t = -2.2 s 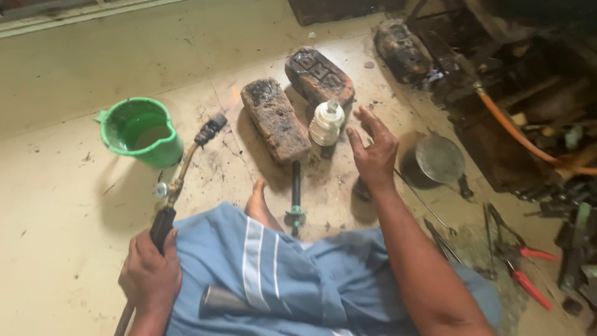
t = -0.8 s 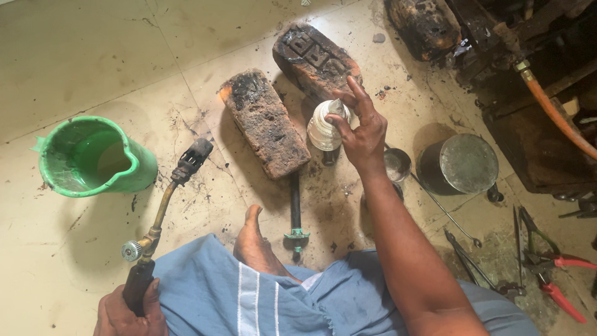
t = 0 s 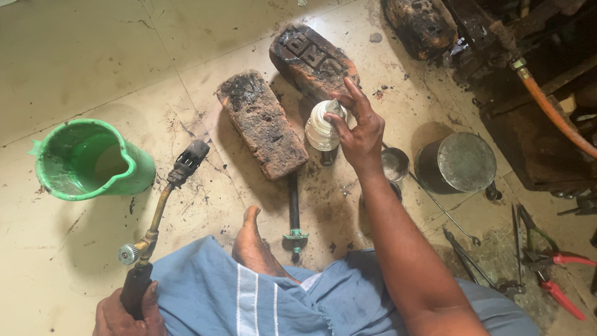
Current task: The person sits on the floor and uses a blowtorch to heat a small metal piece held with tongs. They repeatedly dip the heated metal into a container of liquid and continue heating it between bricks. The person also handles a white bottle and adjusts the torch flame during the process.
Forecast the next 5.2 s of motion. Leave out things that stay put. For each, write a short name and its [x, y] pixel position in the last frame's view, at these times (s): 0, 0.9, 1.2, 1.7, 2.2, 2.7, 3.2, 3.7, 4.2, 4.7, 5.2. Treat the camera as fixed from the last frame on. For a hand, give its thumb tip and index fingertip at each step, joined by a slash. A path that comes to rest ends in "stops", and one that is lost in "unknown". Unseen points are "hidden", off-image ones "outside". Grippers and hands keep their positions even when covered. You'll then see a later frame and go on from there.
brass blowtorch with dark handle: [147, 244] [150, 225] [149, 219] [144, 235] [148, 227] [148, 242] [147, 244] [146, 244] [144, 246] [146, 242] [147, 222]
left hand: [155, 283]/[130, 295] [156, 273]/[131, 280] [154, 270]/[127, 280] [151, 286]/[120, 293] [153, 277]/[129, 282] [155, 283]/[132, 291] [155, 284]/[130, 294] [153, 283]/[130, 294] [153, 283]/[130, 296] [154, 283]/[133, 293] [152, 272]/[127, 280]
right hand: [325, 115]/[346, 79] [327, 154]/[359, 114] [302, 228]/[320, 192] [308, 258]/[310, 239] [349, 147]/[359, 126] [325, 120]/[351, 76] [325, 116]/[347, 78] [325, 114]/[346, 79] [325, 114]/[345, 80] [329, 117]/[358, 79] [311, 206]/[319, 180]

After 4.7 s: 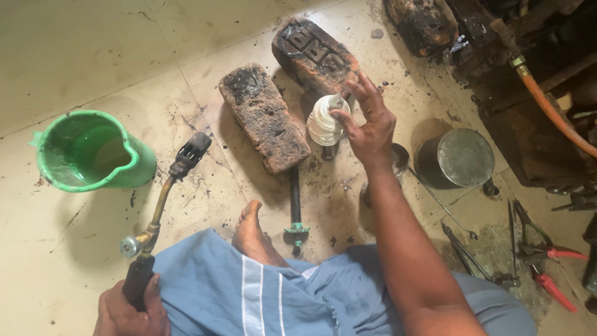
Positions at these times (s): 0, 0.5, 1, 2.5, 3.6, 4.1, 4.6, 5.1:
brass blowtorch with dark handle: [148, 236] [150, 216] [139, 216] [300, 264] [320, 272] [310, 213] [306, 209] [307, 209]
left hand: [157, 277]/[136, 286] [155, 265]/[131, 273] [148, 270]/[122, 272] [281, 304]/[274, 273] [303, 301]/[289, 278] [293, 261]/[288, 240] stops
right hand: [330, 111]/[359, 74] [313, 199]/[321, 174] [305, 256]/[310, 239] [301, 275]/[309, 270] [319, 283]/[332, 278] [312, 209]/[312, 210] [305, 206]/[305, 206] [301, 209]/[306, 210]

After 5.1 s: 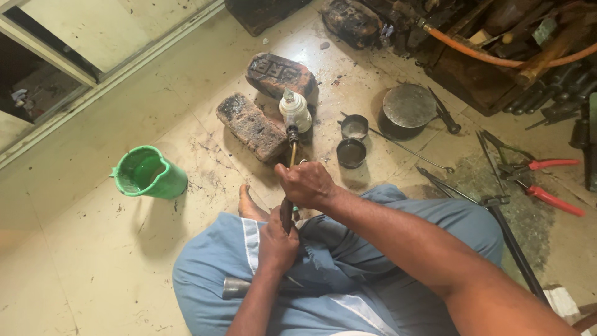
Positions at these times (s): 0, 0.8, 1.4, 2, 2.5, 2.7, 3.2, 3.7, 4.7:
right hand: [284, 176]/[287, 175] [287, 178]/[290, 178] [288, 180]/[292, 180] [287, 180]/[289, 178] [302, 193]/[312, 162] [300, 193]/[309, 164] [301, 189]/[309, 162] [307, 184]/[314, 159] [306, 188]/[312, 162]

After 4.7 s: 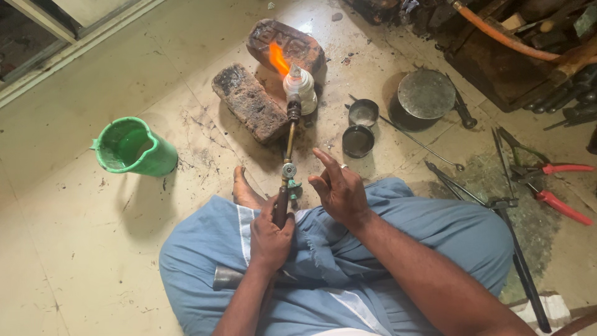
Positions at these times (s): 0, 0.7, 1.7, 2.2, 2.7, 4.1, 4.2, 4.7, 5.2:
right hand: [309, 178]/[316, 150] [304, 183]/[311, 152] [305, 183]/[310, 154] [306, 184]/[310, 156] stops

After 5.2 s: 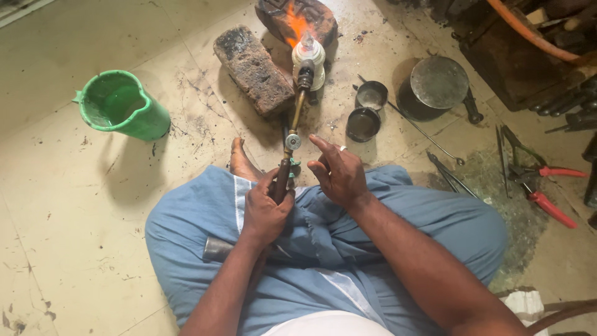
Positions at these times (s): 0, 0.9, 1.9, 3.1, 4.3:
brass blowtorch with dark handle: [291, 142] [281, 143] [298, 133] [275, 134] [289, 144]
left hand: [293, 190]/[287, 170] [278, 194]/[273, 173] [355, 212]/[355, 193] [279, 187]/[275, 168] [286, 195]/[280, 171]
right hand: [307, 163]/[313, 136] [308, 167]/[314, 143] [328, 175]/[338, 145] outside/[324, 4] [357, 149]/[359, 153]

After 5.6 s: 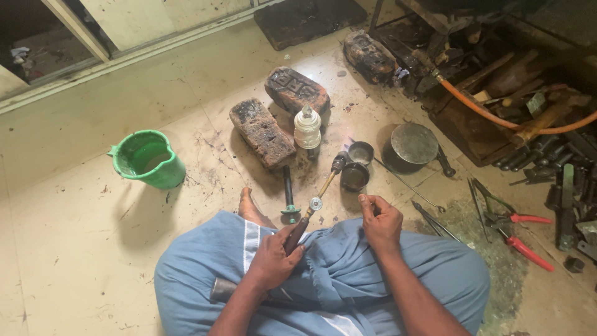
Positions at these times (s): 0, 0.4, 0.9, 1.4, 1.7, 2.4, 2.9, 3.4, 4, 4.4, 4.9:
brass blowtorch with dark handle: [314, 204] [307, 201] [308, 200] [309, 200] [309, 200] [304, 197] [312, 202] stops

